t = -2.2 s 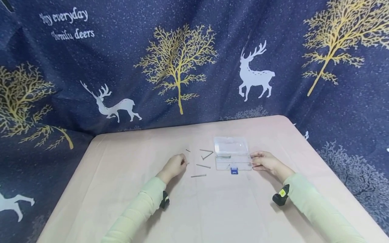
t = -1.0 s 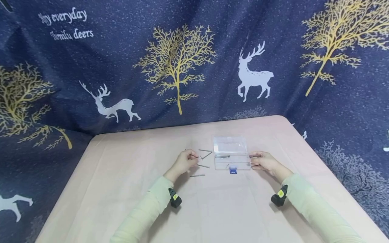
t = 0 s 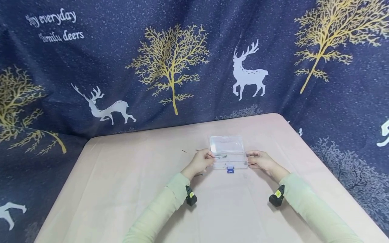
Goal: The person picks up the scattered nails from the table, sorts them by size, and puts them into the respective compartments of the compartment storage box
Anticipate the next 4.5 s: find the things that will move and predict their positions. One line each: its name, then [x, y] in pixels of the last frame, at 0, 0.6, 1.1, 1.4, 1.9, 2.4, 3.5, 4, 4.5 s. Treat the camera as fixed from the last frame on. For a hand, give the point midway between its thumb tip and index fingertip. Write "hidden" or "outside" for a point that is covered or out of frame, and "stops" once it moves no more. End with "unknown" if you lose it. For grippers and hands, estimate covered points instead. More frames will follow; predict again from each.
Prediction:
left hand: [214, 159] [213, 160] [201, 155] [198, 155] [197, 158] [197, 159] [196, 159] [192, 157] [196, 153]

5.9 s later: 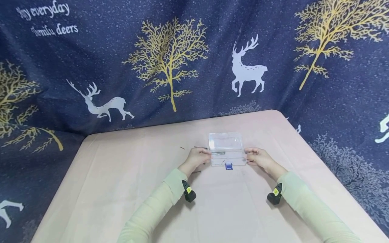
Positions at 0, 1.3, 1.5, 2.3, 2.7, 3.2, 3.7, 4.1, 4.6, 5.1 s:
left hand: [211, 156] [202, 169] [201, 171] [201, 173] [201, 173] [201, 173] [200, 170] [198, 167] [195, 162] [194, 159]

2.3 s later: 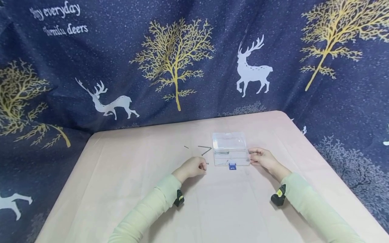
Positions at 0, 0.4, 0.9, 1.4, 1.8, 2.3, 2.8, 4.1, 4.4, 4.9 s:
long steel nail: hidden hidden hidden hidden hidden [196, 169] [200, 168] [208, 153] [211, 149] [215, 149]
left hand: [205, 173] [205, 173] [205, 172] [204, 169] [202, 167] [199, 162] [198, 159] [201, 148] [203, 146] [207, 146]

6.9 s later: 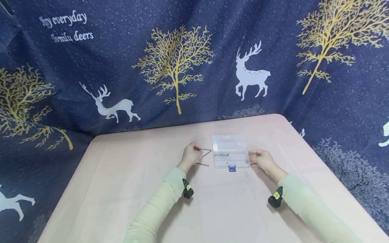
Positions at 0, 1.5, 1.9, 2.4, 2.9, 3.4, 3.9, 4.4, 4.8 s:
long steel nail: [206, 154] [206, 154] [207, 152] [205, 151] [204, 153] [203, 151] [205, 150] [211, 150] [218, 151]
left hand: [201, 152] [201, 158] [202, 156] [200, 154] [198, 153] [198, 151] [199, 149] [205, 149] [211, 150]

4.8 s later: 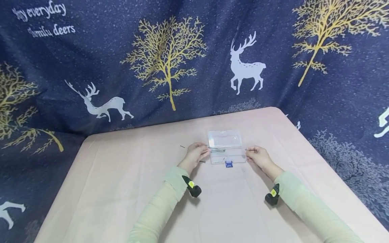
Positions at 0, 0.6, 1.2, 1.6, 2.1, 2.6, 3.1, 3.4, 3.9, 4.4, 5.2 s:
left hand: [207, 147] [214, 147] [214, 146] [213, 144] [206, 143] [206, 145] [205, 146] [203, 149] [205, 150] [205, 150] [202, 145]

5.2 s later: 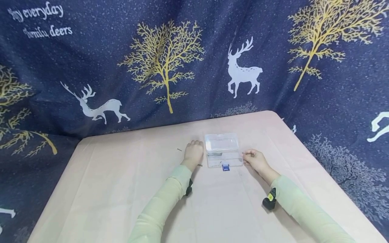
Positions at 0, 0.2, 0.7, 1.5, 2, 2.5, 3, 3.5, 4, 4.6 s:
long steel nail: hidden hidden [199, 142] [197, 144] [200, 143] [210, 147] [214, 151] [215, 154] hidden hidden
left hand: [199, 147] [201, 148] [200, 148] [198, 144] [198, 143] [204, 146] [210, 148] [205, 146] [193, 146] [195, 162]

